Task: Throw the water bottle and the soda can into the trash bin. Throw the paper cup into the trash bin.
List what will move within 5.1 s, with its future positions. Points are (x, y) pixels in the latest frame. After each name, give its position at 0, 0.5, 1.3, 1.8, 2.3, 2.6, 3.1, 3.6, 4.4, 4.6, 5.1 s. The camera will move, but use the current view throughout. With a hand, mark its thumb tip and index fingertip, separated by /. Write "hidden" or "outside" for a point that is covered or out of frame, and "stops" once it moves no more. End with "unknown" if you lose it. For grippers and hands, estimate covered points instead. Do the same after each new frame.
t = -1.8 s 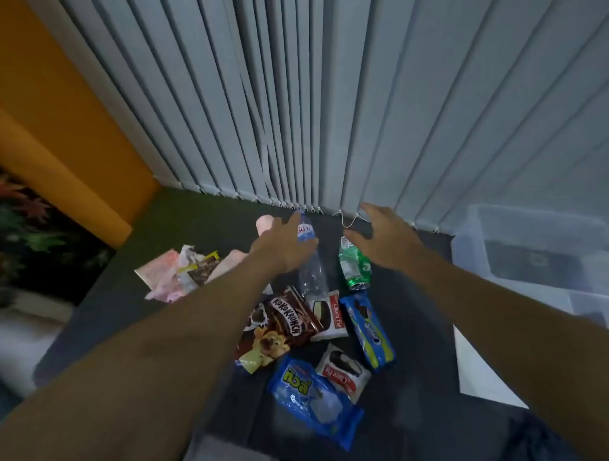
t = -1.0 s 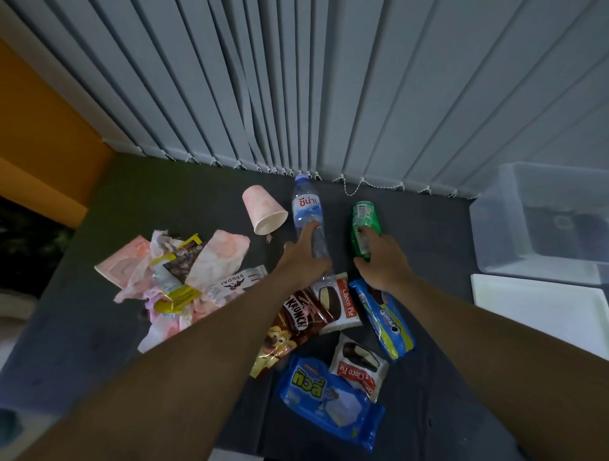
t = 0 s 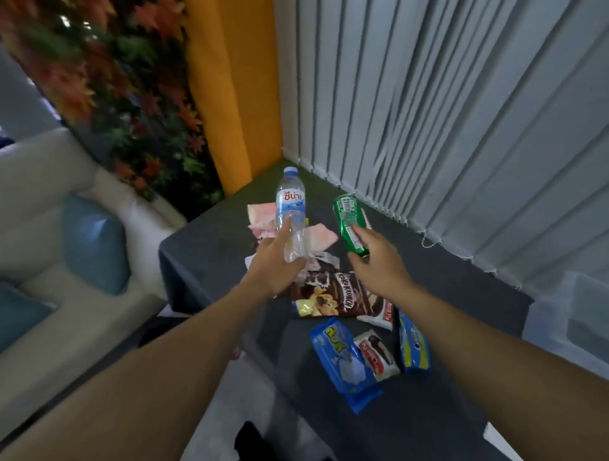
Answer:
clear plastic water bottle: (291, 214) (157, 244) (133, 332) (160, 359) (181, 328) stops
green soda can: (352, 223) (228, 229) (195, 311) (213, 345) (199, 365) stops
left hand: (302, 257)/(285, 214) (160, 274)/(137, 237) (120, 347)/(111, 325) (150, 363)/(143, 351) (151, 349)/(141, 340) (132, 332)/(122, 321) (90, 287)/(79, 272) (117, 232)/(111, 211) (264, 201)/(259, 177) (274, 206)/(270, 183) (265, 212)/(266, 198)
right hand: (350, 251)/(353, 221) (209, 254)/(209, 227) (159, 321)/(161, 304) (177, 344)/(181, 334) (168, 338)/(178, 325) (152, 320)/(164, 307) (112, 279)/(130, 263) (149, 227)/(172, 211) (302, 206)/(319, 196) (314, 215)/(329, 205) (310, 220)/(324, 214)

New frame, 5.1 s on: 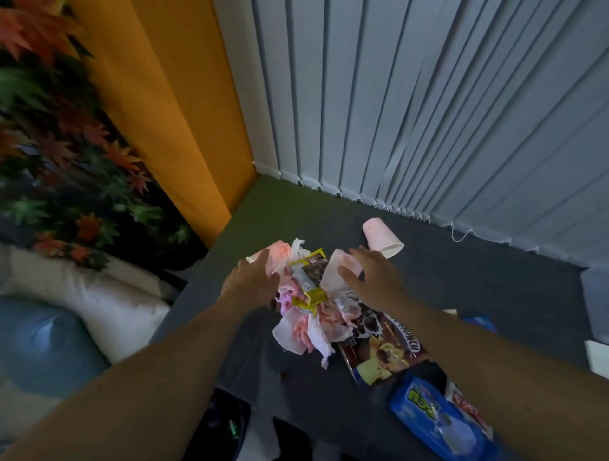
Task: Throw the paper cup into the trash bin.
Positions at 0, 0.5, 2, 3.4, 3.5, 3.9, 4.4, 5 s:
pink paper cup: (272, 255) (275, 252) (179, 316) (197, 429) (199, 430) (207, 434) stops
pink paper cup: (383, 238) (383, 238) (229, 276) (227, 419) (221, 434) stops
left hand: (278, 271)/(269, 248) (261, 254)/(269, 251) (164, 338)/(166, 326) (162, 458)/(166, 439) (159, 454)/(165, 442) (127, 447)/(127, 430) (48, 405)/(37, 388) (160, 289)/(146, 265)
right hand: (342, 267)/(350, 249) (337, 270)/(349, 258) (236, 288)/(228, 270) (195, 429)/(186, 426) (194, 430)/(186, 423) (152, 428)/(156, 404) (79, 395)/(96, 356) (197, 288)/(212, 256)

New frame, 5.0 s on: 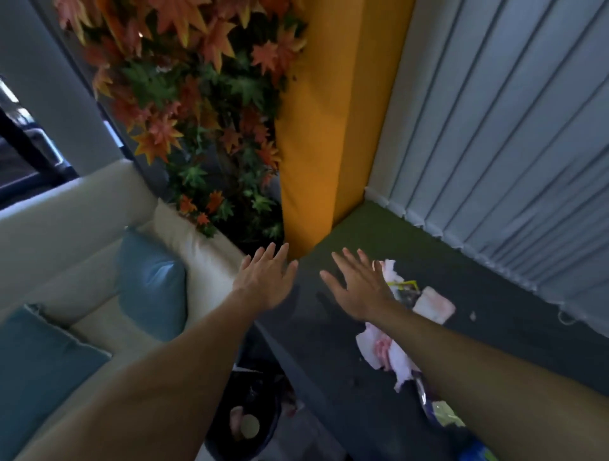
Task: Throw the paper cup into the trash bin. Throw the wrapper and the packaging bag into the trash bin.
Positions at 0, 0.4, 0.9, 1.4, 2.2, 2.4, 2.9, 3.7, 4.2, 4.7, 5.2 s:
yellow snack wrapper: (404, 291) (404, 291) (404, 291) (404, 291) (413, 263) (408, 255) (370, 267) (354, 263) (322, 273) (329, 268) (371, 263)
crumpled pink and white paper: (395, 328) (395, 328) (395, 328) (395, 328) (398, 323) (398, 323) (385, 317) (389, 287) (370, 294) (371, 294) (431, 280)
left hand: (296, 261)/(285, 241) (375, 266)/(363, 245) (409, 293)/(400, 263) (410, 328)/(406, 286) (407, 267)/(397, 260) (398, 258)/(393, 250) (367, 270)/(369, 251) (345, 260)/(350, 249) (324, 274)/(322, 255) (322, 274)/(326, 253) (364, 266)/(367, 246)
right hand: (324, 271)/(334, 251) (415, 280)/(423, 262) (440, 313)/(457, 287) (412, 333)/(426, 306) (451, 312)/(456, 317) (440, 308)/(447, 313) (372, 330)/(397, 292) (404, 290)/(412, 281) (373, 307)/(375, 267) (378, 293)/(380, 284) (445, 280)/(450, 271)

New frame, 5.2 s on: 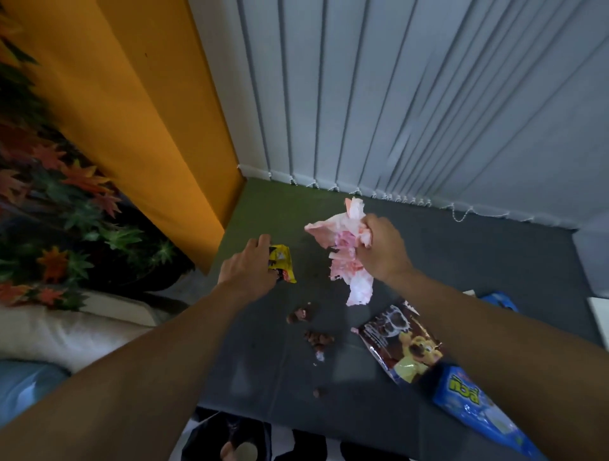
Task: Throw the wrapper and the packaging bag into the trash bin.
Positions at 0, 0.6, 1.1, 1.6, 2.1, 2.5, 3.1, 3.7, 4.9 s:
yellow snack wrapper: (281, 262) (292, 276) (291, 275) (295, 274) (296, 276) (295, 265) (305, 264) (284, 267) (250, 351)
crumpled pink and white paper: (346, 247) (347, 287) (346, 283) (365, 270) (357, 280) (372, 262) (373, 279) (349, 284) (311, 315)
left hand: (275, 271)/(267, 245) (288, 284)/(279, 256) (285, 283)/(278, 255) (292, 285)/(284, 255) (289, 290)/(284, 256) (291, 279)/(279, 244) (297, 278)/(289, 237) (280, 285)/(269, 245) (247, 366)/(219, 352)
right hand: (359, 244)/(359, 233) (348, 320)/(354, 283) (352, 304)/(349, 258) (362, 287)/(372, 260) (364, 294)/(364, 276) (379, 275)/(383, 265) (376, 289)/(381, 275) (358, 297)/(359, 283) (318, 318)/(325, 314)

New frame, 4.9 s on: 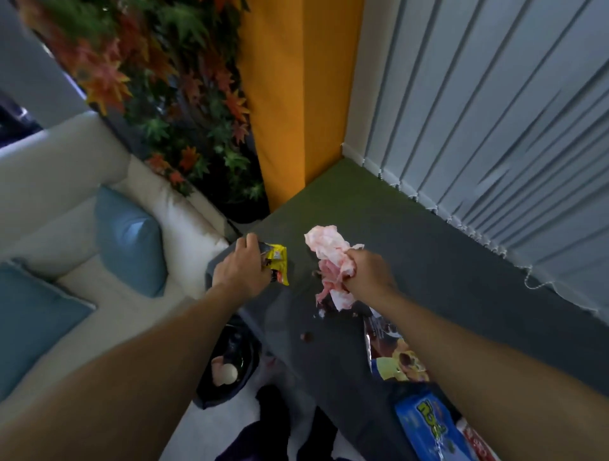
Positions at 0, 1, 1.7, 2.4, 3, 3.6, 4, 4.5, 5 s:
yellow snack wrapper: (276, 262) (125, 327) (176, 345) (194, 350) (181, 352) (168, 355) (168, 355) hidden hidden
crumpled pink and white paper: (332, 263) (208, 307) (231, 347) (239, 357) (218, 361) stops
left hand: (269, 271)/(256, 249) (124, 336)/(111, 326) (176, 353)/(165, 351) (202, 348)/(185, 344) (191, 350)/(180, 343) (170, 349)/(158, 338) (126, 323)/(111, 306) (119, 269)/(103, 241) (254, 236)/(245, 200)
right hand: (337, 274)/(344, 274) (179, 315)/(198, 313) (218, 353)/(218, 342) (230, 358)/(229, 345) (208, 362)/(210, 337) (195, 350)/(200, 323) (155, 319)/(163, 289) (158, 271)/(178, 237) (296, 255)/(320, 224)

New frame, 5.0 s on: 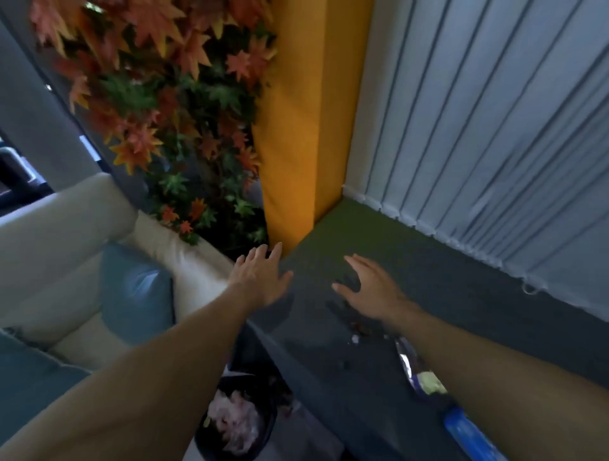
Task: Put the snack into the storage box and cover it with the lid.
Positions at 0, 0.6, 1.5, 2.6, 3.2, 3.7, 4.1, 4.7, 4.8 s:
wide blue wafer pack: (471, 437) (471, 437) (471, 437) (471, 437) (471, 437) outside (525, 446) outside outside
slim blue and yellow cookie pack: hidden (578, 436) (578, 436) (577, 393) (567, 394) (588, 420) outside outside outside
left hand: (293, 269)/(278, 239) (440, 284)/(431, 251) (466, 377)/(471, 328) (457, 356)/(457, 344) (476, 380)/(465, 366) (482, 449)/(475, 421) (521, 437)/(528, 420) outside outside
right hand: (333, 282)/(347, 252) (480, 302)/(497, 282) (517, 418)/(544, 415) (551, 405)/(563, 398) (551, 420)/(567, 389) (570, 444)/(592, 416) outside outside outside

